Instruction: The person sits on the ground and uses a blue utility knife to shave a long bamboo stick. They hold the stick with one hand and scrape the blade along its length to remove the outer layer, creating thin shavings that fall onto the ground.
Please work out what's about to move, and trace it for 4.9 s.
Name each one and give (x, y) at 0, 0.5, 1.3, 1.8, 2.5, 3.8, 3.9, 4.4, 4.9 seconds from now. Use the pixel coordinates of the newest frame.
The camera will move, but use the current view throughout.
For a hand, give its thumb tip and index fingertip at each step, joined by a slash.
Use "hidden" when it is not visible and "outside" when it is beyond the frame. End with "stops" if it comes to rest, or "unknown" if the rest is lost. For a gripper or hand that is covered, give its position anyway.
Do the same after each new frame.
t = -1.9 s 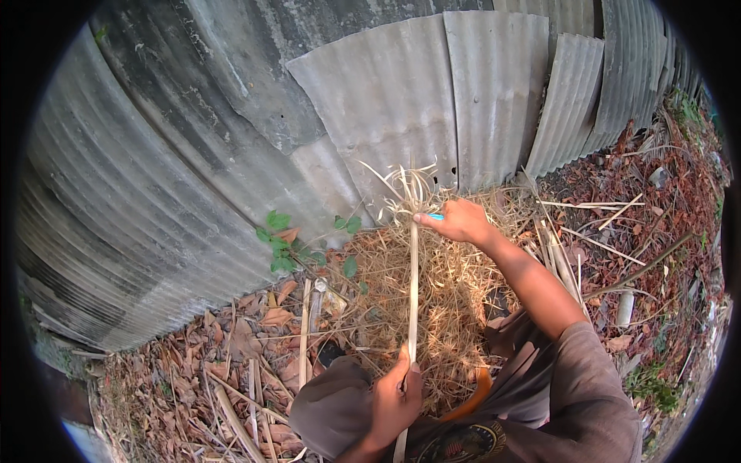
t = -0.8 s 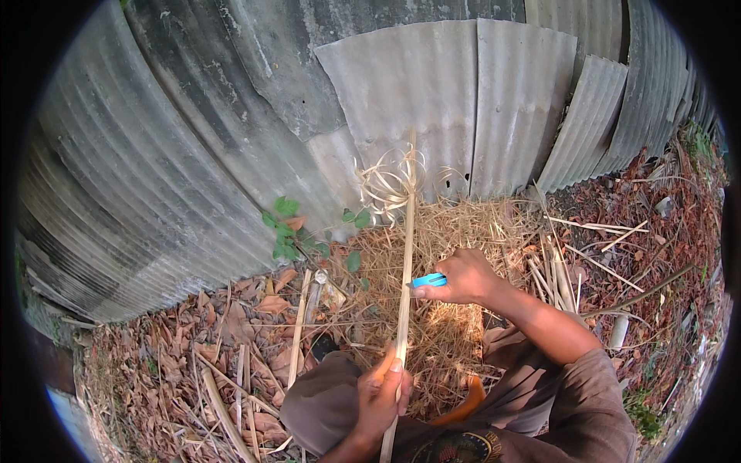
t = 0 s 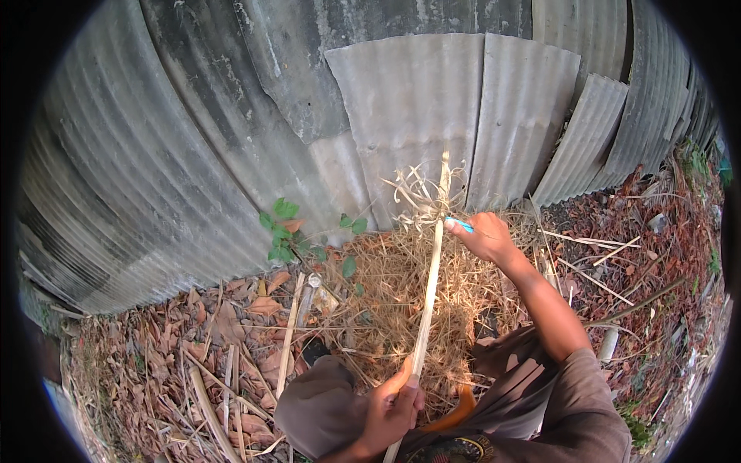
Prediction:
long bamboo stick: (431, 292) (406, 296) (403, 294) (261, 204) (222, 226) (417, 289) (433, 281) (461, 255) (499, 267)
blue utility knife: (462, 225) (431, 281) (449, 243) (416, 259) (460, 230) (522, 196) (523, 197) (514, 190) (543, 190)
left hand: (414, 380)/(417, 358) (402, 382)/(399, 353) (400, 364)/(401, 340) (276, 240)/(255, 194) (251, 190)/(240, 165) (334, 409)/(304, 387) (351, 422)/(315, 396) (414, 340)/(433, 336) (444, 354)/(454, 376)
right hand: (443, 234)/(473, 247) (416, 298)/(446, 282) (447, 222)/(456, 259) (403, 267)/(419, 284) (436, 235)/(420, 249) (493, 178)/(493, 196) (495, 177)/(495, 195) (499, 173)/(495, 190) (530, 172)/(517, 178)

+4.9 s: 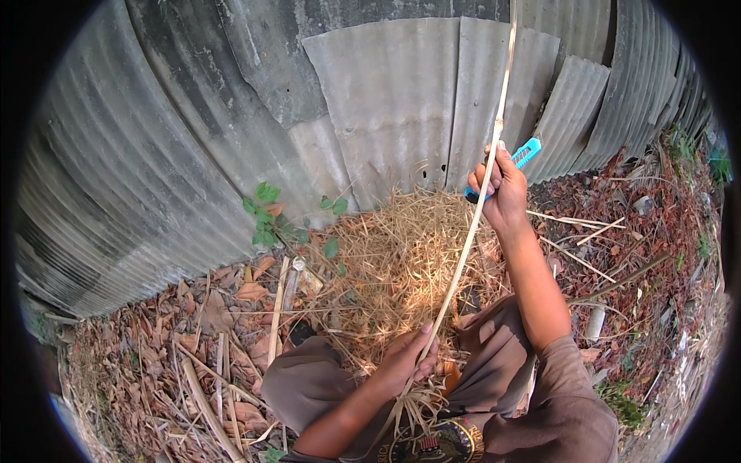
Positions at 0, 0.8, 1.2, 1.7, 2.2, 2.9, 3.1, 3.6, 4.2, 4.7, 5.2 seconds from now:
long bamboo stick: (471, 237) (370, 221) (397, 277) (384, 327) (392, 351) (409, 305) (407, 291) (394, 308) (409, 326) (421, 333) (400, 315)
blue utility knife: (514, 162) (379, 303) (423, 362) (406, 391) (407, 366) (429, 230) (443, 235) (409, 376) (430, 308) (453, 253) (423, 392)
left hand: (422, 325)/(434, 348) (356, 344)/(358, 333) (383, 398)/(383, 387) (383, 422)/(384, 415) (387, 430)/(384, 420) (395, 424)/(394, 416) (392, 417)/(396, 408) (390, 407)/(392, 397) (396, 426)/(391, 419) (401, 436)/(396, 429) (389, 417)/(396, 409)
right hand: (501, 145)/(488, 151) (367, 327)/(401, 289) (407, 382)/(441, 357) (397, 413)/(425, 385) (396, 388)/(429, 364) (433, 223)/(447, 244) (447, 223)/(454, 257) (405, 397)/(437, 366) (413, 332)/(449, 319) (439, 258)/(472, 260) (412, 409)/(443, 383)

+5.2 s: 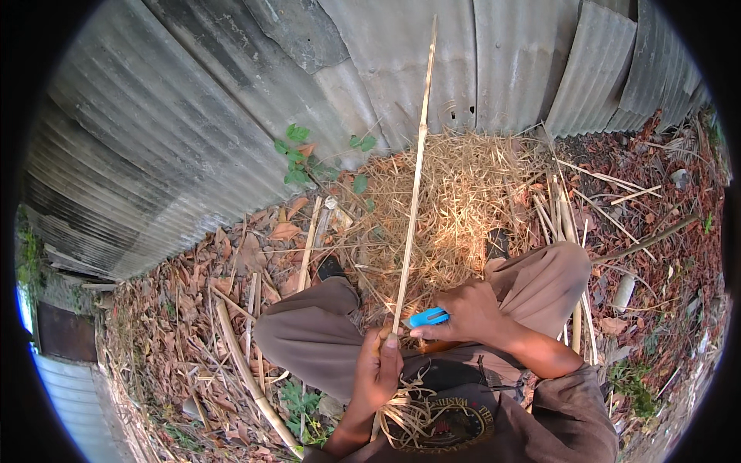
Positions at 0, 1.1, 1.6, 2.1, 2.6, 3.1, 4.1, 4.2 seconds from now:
long bamboo stick: (411, 231) (412, 234) (425, 219) (414, 222) (387, 241) (397, 252) (434, 257) (423, 253)
blue utility knife: (431, 317) (442, 171) (452, 164) (447, 146) (477, 126) (423, 322) (508, 162) (493, 168)
left hand: (392, 339)/(401, 332) (395, 356)/(402, 348) (401, 350)/(411, 344) (389, 353)/(399, 346) (371, 350)/(388, 349) (375, 344)/(392, 336) (393, 369)/(410, 370) (386, 363)/(403, 364)
right hand: (416, 333)/(453, 311) (418, 194)/(455, 181) (464, 142)/(474, 178) (423, 152)/(438, 153) (452, 127)/(449, 142) (408, 342)/(433, 311) (499, 151)/(511, 186) (491, 165)/(505, 200)

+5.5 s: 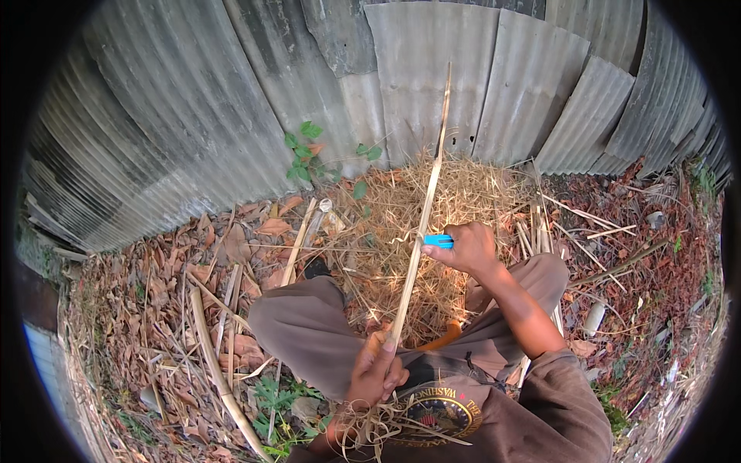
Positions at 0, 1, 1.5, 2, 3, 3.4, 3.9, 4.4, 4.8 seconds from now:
long bamboo stick: (418, 243) (407, 249) (415, 257) (431, 251) (420, 243) (442, 259) (390, 260) (386, 258) (408, 263)
blue utility knife: (440, 242) (417, 317) (430, 286) (456, 227) (423, 303) (475, 201) (517, 177) (398, 325) (419, 305)
left hand: (387, 339)/(399, 343) (376, 337)/(395, 336) (381, 346)/(402, 344) (392, 356)/(411, 357) (394, 342)/(399, 338) (406, 362)/(410, 359) (369, 358)/(375, 355) (371, 351)/(372, 344) (389, 355)/(389, 350)
right hand: (424, 248)/(456, 246) (402, 333)/(434, 311) (411, 301)/(441, 287) (437, 232)/(464, 240) (408, 317)/(444, 295) (458, 203)/(482, 211) (512, 167)/(519, 200) (385, 339)/(417, 323) (404, 323)/(435, 297)

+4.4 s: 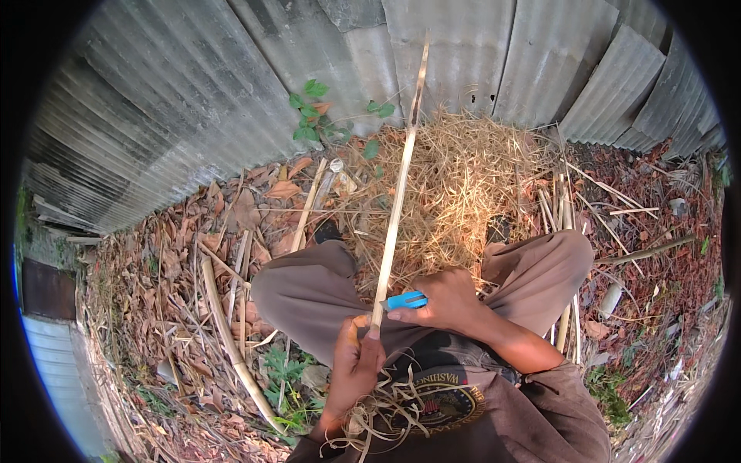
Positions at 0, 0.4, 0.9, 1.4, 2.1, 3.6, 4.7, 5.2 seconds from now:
long bamboo stick: (394, 228) (417, 234) (461, 248) (443, 239) (425, 227) (425, 227) (447, 217) (477, 196)
blue utility knife: (406, 301) (430, 280) (508, 169) (560, 135) (433, 289) (441, 255) (475, 174) (511, 151)
left hand: (375, 331)/(376, 323) (394, 337)/(394, 330) (418, 364)/(421, 352) (384, 393)/(388, 384) (397, 340)/(395, 329) (397, 346)/(397, 332) (404, 345)/(404, 331) (422, 343)/(420, 326)
right hand: (391, 317)/(427, 299) (412, 300)/(447, 272) (490, 174)/(517, 177) (559, 116)/(562, 145) (416, 309)/(456, 282) (421, 267)/(459, 260) (459, 178)/(494, 183) (493, 141)/(516, 172)

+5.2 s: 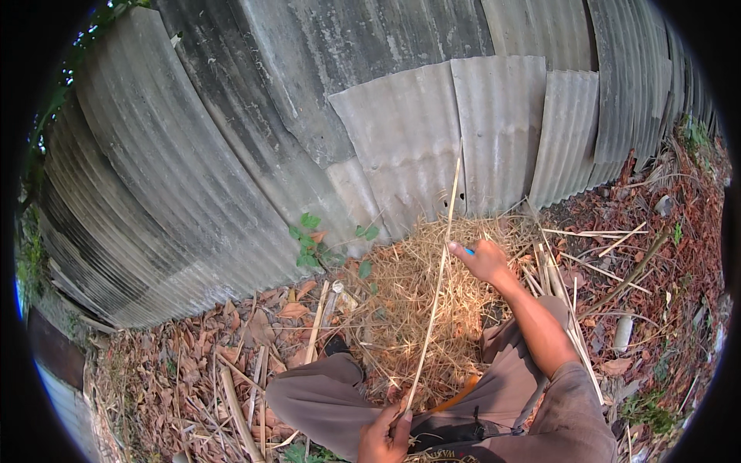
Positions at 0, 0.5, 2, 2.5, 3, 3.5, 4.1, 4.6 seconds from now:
long bamboo stick: (437, 299) (422, 279) (396, 313) (416, 320) (403, 299) (427, 302) (426, 291) (442, 303)
blue utility knife: (468, 250) (477, 260) (410, 369) (442, 282) (420, 335) (454, 246) (483, 216) (459, 222)
left hand: (409, 421)/(407, 409) (402, 405)/(402, 394) (389, 409)/(387, 396) (397, 421)/(395, 409) (394, 410)/(391, 397) (406, 407)/(402, 396) (406, 405)/(404, 400) (420, 403)/(415, 395)
right hand: (449, 248)/(478, 266) (466, 256)/(471, 265) (397, 384)/(435, 367) (427, 285)/(461, 295) (408, 345)/(441, 330) (441, 253)/(468, 247) (485, 194)/(480, 227) (445, 230)/(451, 239)

